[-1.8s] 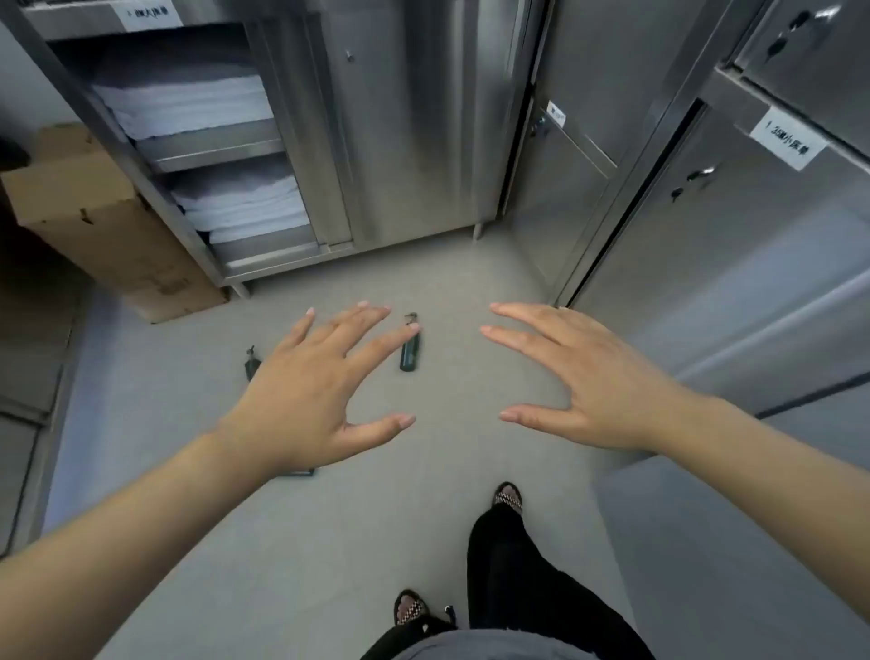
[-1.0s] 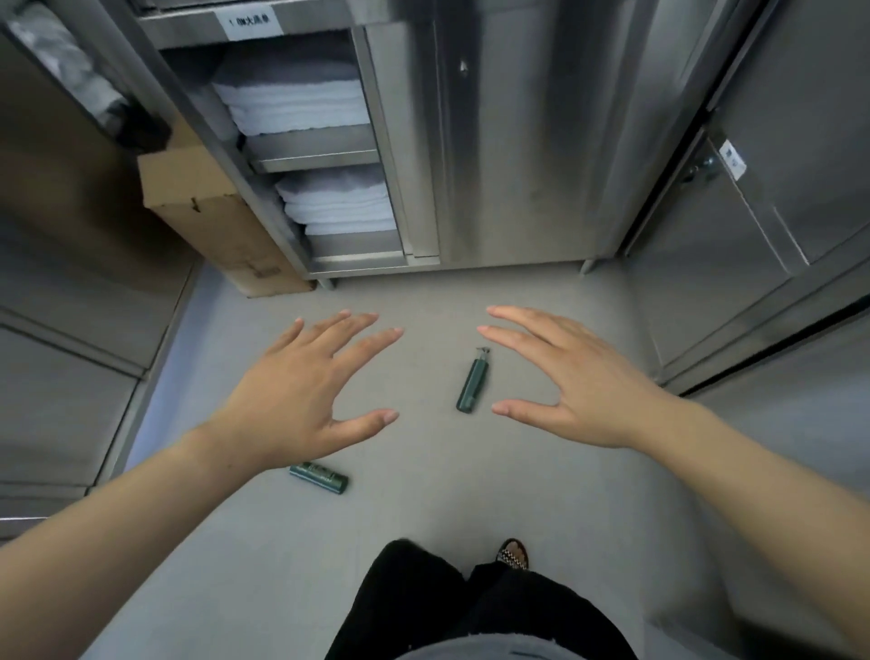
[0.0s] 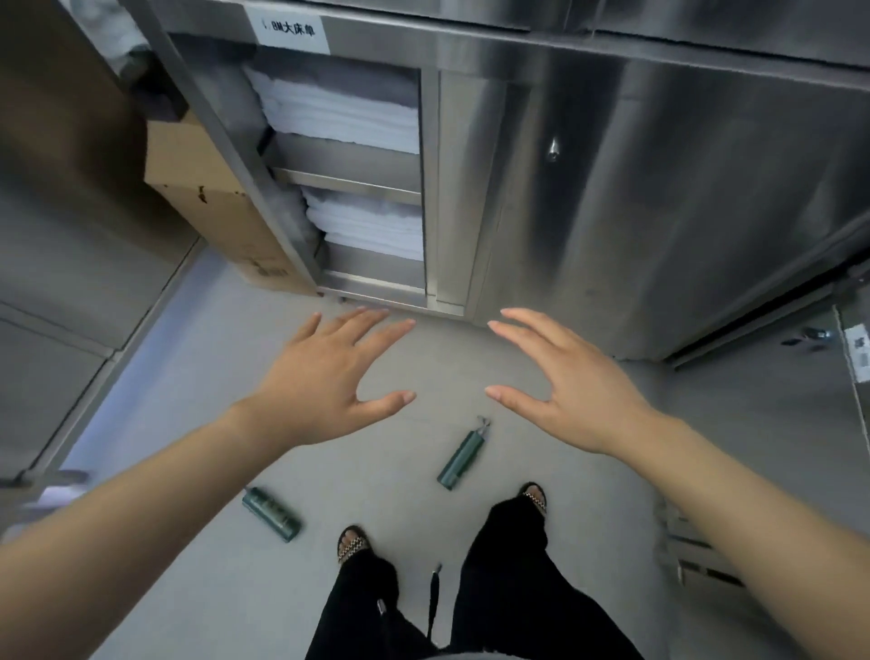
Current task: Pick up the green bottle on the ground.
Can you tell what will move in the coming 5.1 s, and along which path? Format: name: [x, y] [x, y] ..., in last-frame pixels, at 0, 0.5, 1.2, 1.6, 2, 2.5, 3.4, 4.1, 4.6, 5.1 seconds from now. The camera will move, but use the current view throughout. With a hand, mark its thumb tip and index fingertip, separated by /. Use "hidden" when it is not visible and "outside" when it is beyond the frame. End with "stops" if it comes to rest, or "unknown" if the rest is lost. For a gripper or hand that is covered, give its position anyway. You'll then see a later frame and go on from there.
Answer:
green pump bottle: [462, 457] [462, 457] [462, 457] [444, 455] [432, 454] [427, 458] [389, 460] [350, 480] [370, 473] [375, 467]
green pump bottle: [272, 513] [272, 513] [272, 513] [272, 513] [272, 513] [272, 513] [272, 513] [277, 514] [324, 509] [320, 492]
left hand: [410, 390]/[409, 315] [447, 374]/[427, 344] [432, 434]/[427, 416] [414, 450]/[408, 430] [390, 458]/[380, 438] [389, 464]/[377, 444] [344, 478]/[331, 463] [292, 512]/[265, 507] [334, 501]/[308, 486] [328, 482]/[292, 474]
right hand: [489, 388]/[488, 320] [477, 366]/[476, 339] [457, 434]/[475, 421] [439, 449]/[449, 424] [422, 450]/[430, 422] [417, 455]/[422, 426] [379, 460]/[380, 430] [339, 483]/[334, 452] [360, 476]/[356, 444] [362, 470]/[360, 432]

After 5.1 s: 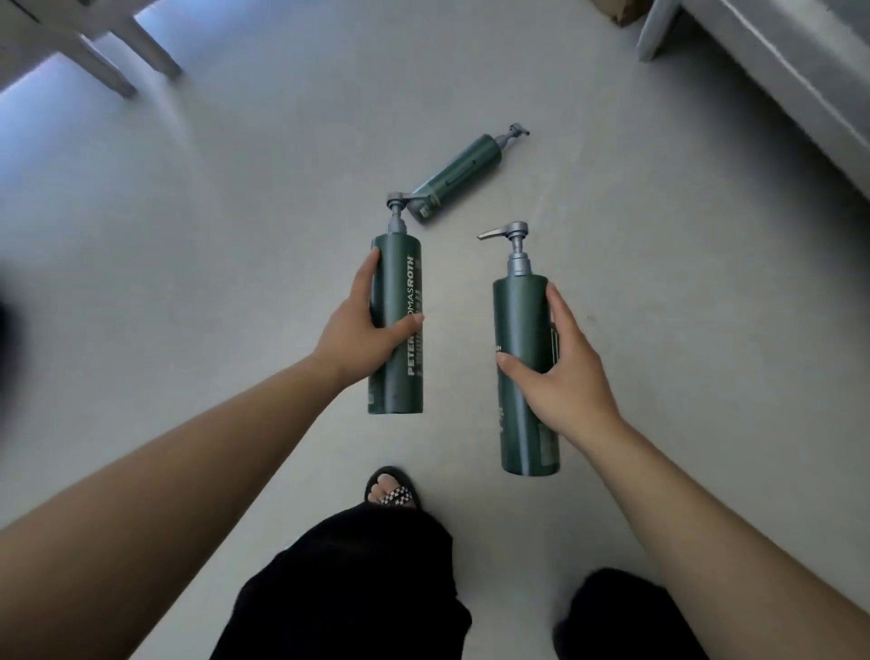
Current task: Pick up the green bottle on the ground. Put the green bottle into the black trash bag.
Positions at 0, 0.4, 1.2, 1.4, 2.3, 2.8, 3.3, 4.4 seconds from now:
green pump bottle: [525, 367] hidden hidden hidden hidden hidden hidden outside
green pump bottle: [396, 318] hidden hidden hidden hidden hidden hidden outside

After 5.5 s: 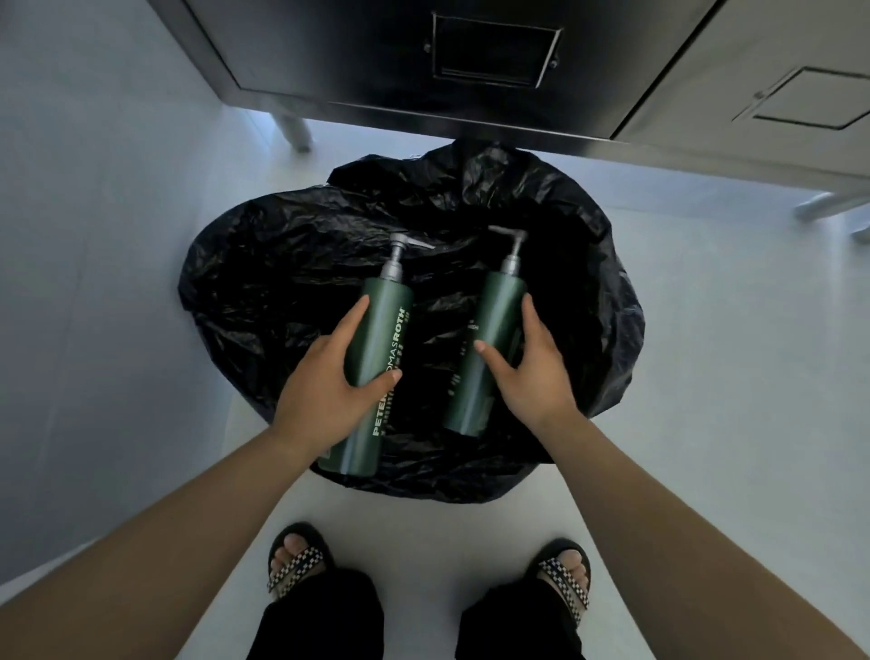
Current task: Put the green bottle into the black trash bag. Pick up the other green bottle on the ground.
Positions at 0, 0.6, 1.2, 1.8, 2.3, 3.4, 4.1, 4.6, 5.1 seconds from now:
green pump bottle: [487, 348] [448, 355] stops
green pump bottle: [368, 372] [371, 391] [394, 329] stops
black trash bag: [419, 324] [418, 333] [430, 324] [531, 454] stops
left hand: [402, 371]/[363, 289] [410, 383]/[371, 305] [423, 373]/[405, 298] unknown
right hand: [478, 341]/[528, 289] [544, 306]/[564, 282] [607, 316]/[620, 298] unknown

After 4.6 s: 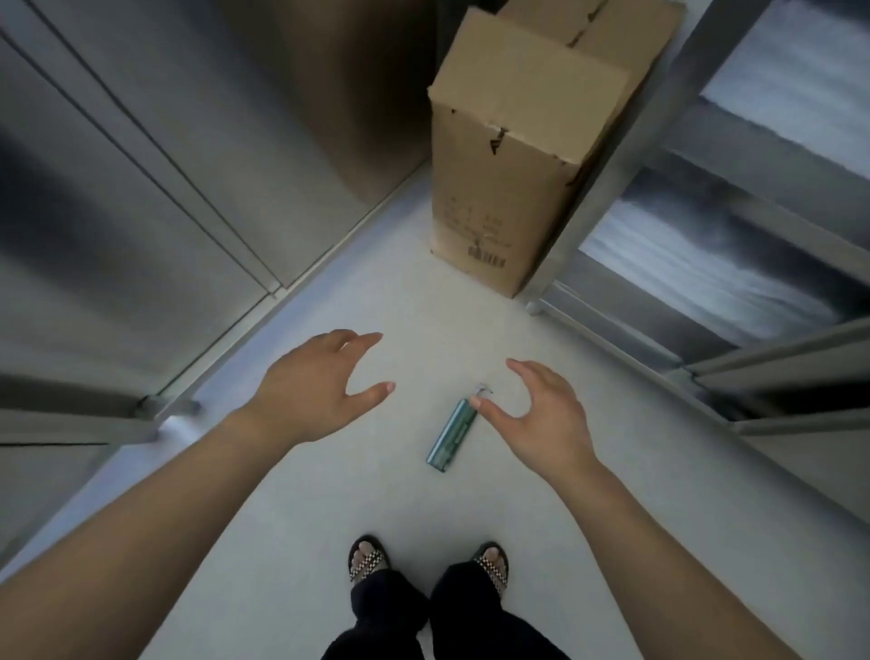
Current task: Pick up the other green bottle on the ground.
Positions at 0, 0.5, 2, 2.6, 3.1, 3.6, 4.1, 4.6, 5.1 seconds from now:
green pump bottle: [453, 433] [451, 434] [329, 453] hidden hidden hidden hidden hidden hidden
left hand: [389, 378]/[378, 325] [411, 408]/[410, 387] outside unknown
right hand: [473, 397]/[505, 357] [442, 414]/[469, 394] [196, 402]/[212, 170] unknown

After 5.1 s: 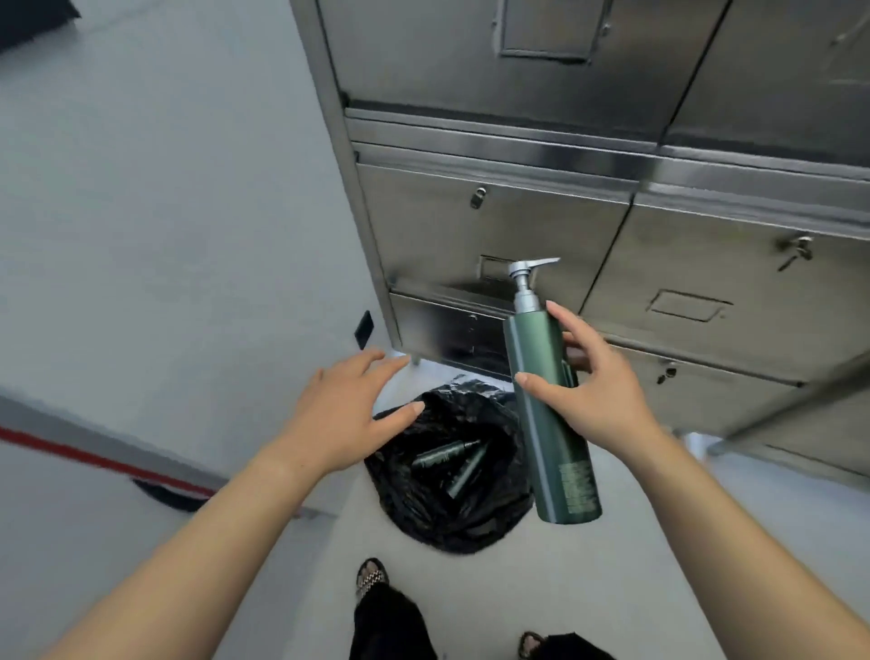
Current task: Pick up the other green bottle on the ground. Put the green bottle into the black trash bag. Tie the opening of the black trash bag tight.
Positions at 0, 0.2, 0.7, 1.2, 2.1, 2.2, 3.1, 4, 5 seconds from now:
green pump bottle: [551, 410] [538, 385] [534, 420] [474, 447] [508, 450] [497, 453] [479, 490] stops
left hand: [419, 405]/[409, 354] [424, 353]/[430, 316] [451, 382]/[449, 358] [437, 429]/[435, 408] [422, 436]/[418, 418] [423, 439]/[420, 420] [422, 443]/[427, 436] [426, 450]/[428, 436] [453, 442]/[456, 432]
right hand: [518, 375]/[548, 296] [530, 363]/[578, 299] [518, 414]/[547, 366] [469, 435]/[484, 407] [506, 436]/[520, 414] [498, 436]/[513, 416] [470, 462]/[477, 437] [508, 456]/[514, 436] [523, 453]/[535, 435]

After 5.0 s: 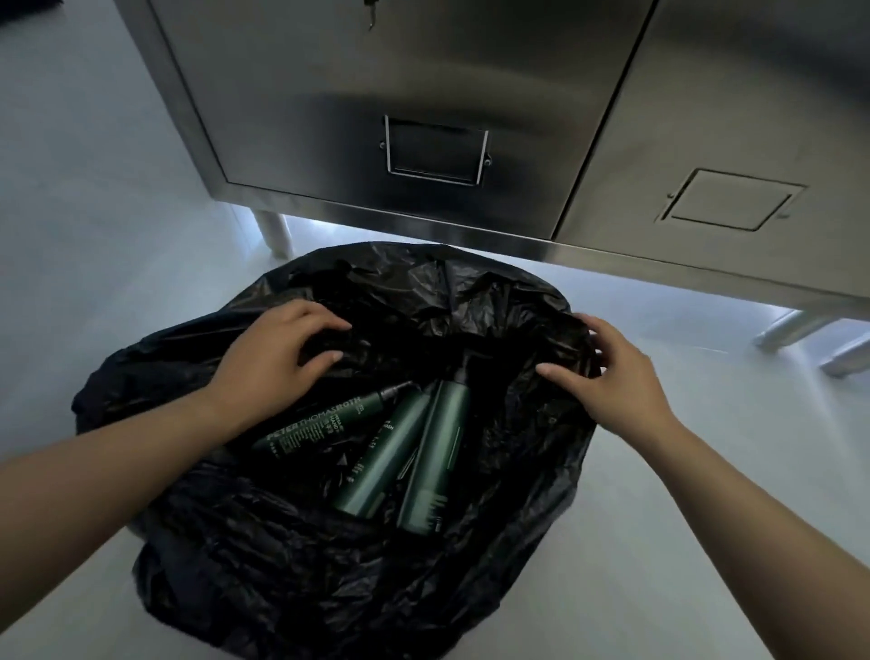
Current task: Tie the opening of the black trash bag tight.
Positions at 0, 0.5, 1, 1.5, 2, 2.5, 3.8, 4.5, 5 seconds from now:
black trash bag: [353, 449] [344, 437] [361, 449] [312, 472] [328, 443] [285, 456] [294, 460] [297, 464] [301, 483]
left hand: [337, 358]/[345, 329] [492, 446]/[497, 407] [475, 417]/[478, 404] [393, 374]/[396, 351] [435, 415]/[432, 399] [351, 313]/[352, 306] [378, 318]/[380, 300] [388, 364]/[400, 372] [354, 421]/[361, 411]
right hand: [538, 364]/[563, 315] [573, 339]/[583, 309] [595, 329]/[608, 302] [504, 303]/[519, 276] [575, 291]/[585, 268] [423, 371]/[421, 320] [449, 336]/[467, 235] [425, 437]/[419, 420] [434, 446]/[430, 405]

